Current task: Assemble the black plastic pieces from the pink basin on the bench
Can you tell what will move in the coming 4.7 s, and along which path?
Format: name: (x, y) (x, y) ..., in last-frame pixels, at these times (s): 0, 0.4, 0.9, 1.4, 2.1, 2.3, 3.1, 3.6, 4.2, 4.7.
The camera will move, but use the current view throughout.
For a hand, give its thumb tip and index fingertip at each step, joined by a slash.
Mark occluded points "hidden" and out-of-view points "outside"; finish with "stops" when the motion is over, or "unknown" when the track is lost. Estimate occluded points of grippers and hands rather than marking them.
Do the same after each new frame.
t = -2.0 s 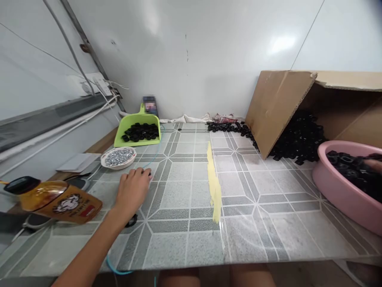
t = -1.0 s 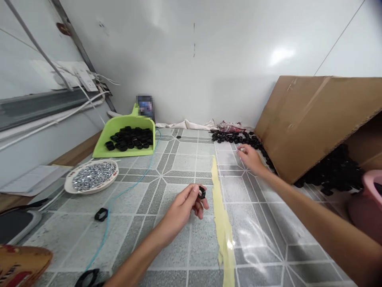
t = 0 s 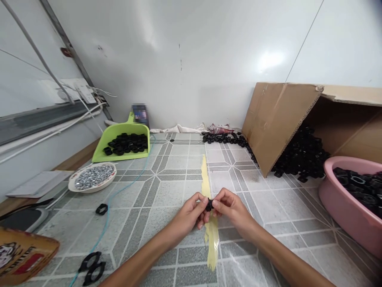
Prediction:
right hand: (214, 200)/(217, 205) (212, 203)/(212, 205) (213, 210)/(210, 208) (218, 211)/(206, 208) (211, 211)/(210, 211) (214, 211)/(207, 205) (213, 210)/(211, 210) (212, 205)/(209, 206) (216, 209)/(206, 202) (212, 205)/(209, 205)

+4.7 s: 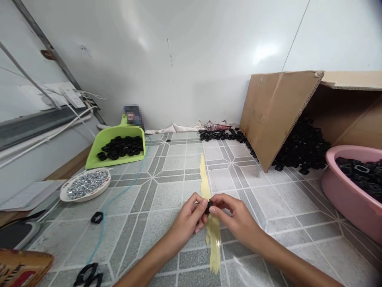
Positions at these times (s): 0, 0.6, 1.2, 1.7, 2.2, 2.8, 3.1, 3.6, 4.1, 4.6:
black plastic ring frame: (209, 206) (209, 208) (211, 214) (211, 212) (210, 209) (211, 208) (215, 207) (214, 212) (213, 210) (213, 214)
left hand: (207, 199)/(206, 210) (207, 198)/(206, 210) (211, 203)/(208, 214) (211, 203)/(209, 214) (209, 201)/(208, 213) (211, 203)/(212, 208) (214, 208)/(214, 211) (217, 219)/(216, 210) (217, 217)/(216, 210) (214, 223)/(215, 208)
right hand: (211, 208)/(208, 207) (211, 205)/(211, 208) (212, 205)/(215, 224) (213, 205)/(217, 221) (211, 210)/(214, 219) (212, 206)/(214, 217) (217, 197)/(219, 216) (216, 200)/(214, 221) (214, 201)/(219, 220) (213, 201)/(220, 225)

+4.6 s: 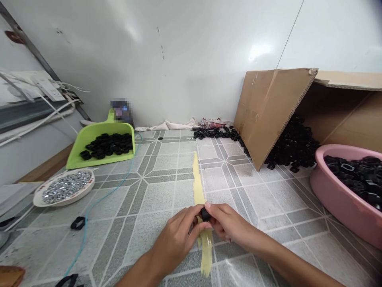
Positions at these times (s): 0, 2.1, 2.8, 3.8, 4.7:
black plastic ring frame: (205, 214) outside hidden hidden hidden
black plastic ring frame: (67, 281) (130, 240) (179, 202) (192, 213) (194, 218)
left hand: (206, 224)/(207, 208) (138, 242)/(139, 228) (186, 209)/(190, 198) (195, 211)/(198, 210) (197, 214)/(196, 217)
right hand: (205, 201)/(213, 225) (375, 202)/(359, 188) (212, 137)/(215, 133) (201, 216)/(195, 207) (200, 213)/(203, 225)

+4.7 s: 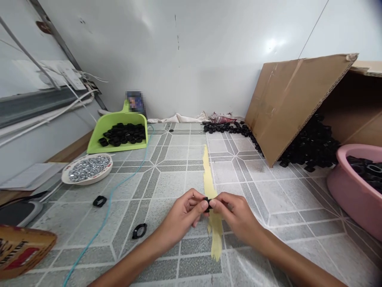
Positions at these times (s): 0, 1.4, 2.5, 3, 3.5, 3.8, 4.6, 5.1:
black plastic ring frame: (207, 204) (205, 203) (207, 199) (201, 192) (197, 187) (202, 193) (207, 202) (211, 205)
small black plastic insert: (209, 205) (203, 219) (203, 219) (203, 219) (203, 219) (205, 214) (210, 202) (212, 205)
left hand: (209, 201)/(206, 205) (207, 196)/(206, 203) (209, 199)/(208, 196) (203, 190)/(201, 190) (198, 185)/(197, 188) (203, 189)/(203, 192) (208, 198)/(208, 199) (211, 206)/(211, 204)
right hand: (211, 201)/(213, 213) (211, 203)/(209, 199) (216, 195)/(214, 196) (202, 264)/(198, 240) outside/(163, 279) (192, 253)/(185, 253) (210, 207)/(208, 201) (214, 198)/(217, 219)

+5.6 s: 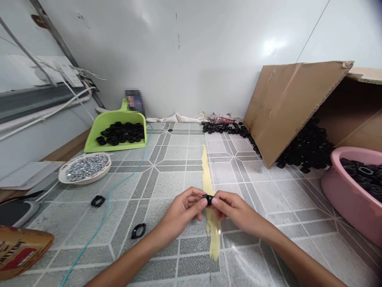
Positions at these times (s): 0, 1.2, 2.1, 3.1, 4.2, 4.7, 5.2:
black plastic ring frame: (207, 200) (207, 204) (208, 205) (212, 208) (207, 201) (206, 203) (207, 204)
small black plastic insert: (209, 200) (208, 204) (208, 206) (212, 209) (207, 201) (206, 204) (207, 205)
left hand: (208, 201)/(208, 199) (208, 199)/(206, 205) (209, 204)/(207, 206) (211, 213)/(209, 211) (207, 198)/(205, 203) (207, 198)/(206, 206) (209, 201)/(205, 210)
right hand: (211, 200)/(216, 213) (210, 205)/(208, 202) (211, 201)/(211, 211) (212, 195)/(217, 219) (211, 200)/(210, 206) (211, 205)/(210, 207) (208, 207)/(212, 216)

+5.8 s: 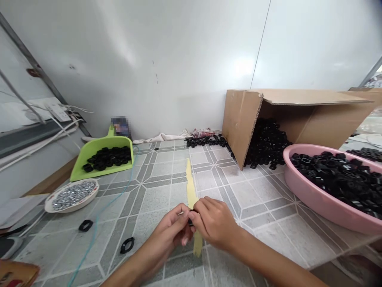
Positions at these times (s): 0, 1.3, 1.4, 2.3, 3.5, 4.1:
black plastic ring frame: (191, 218) (353, 191) (367, 188) hidden hidden hidden
black plastic ring frame: (127, 246) (135, 238) (143, 232) (169, 200) (188, 197) (189, 200)
left hand: (191, 209)/(190, 224) (137, 243)/(140, 235) (148, 233)/(150, 225) (172, 204)/(174, 199) (190, 201)/(191, 199) (188, 197)/(187, 204)

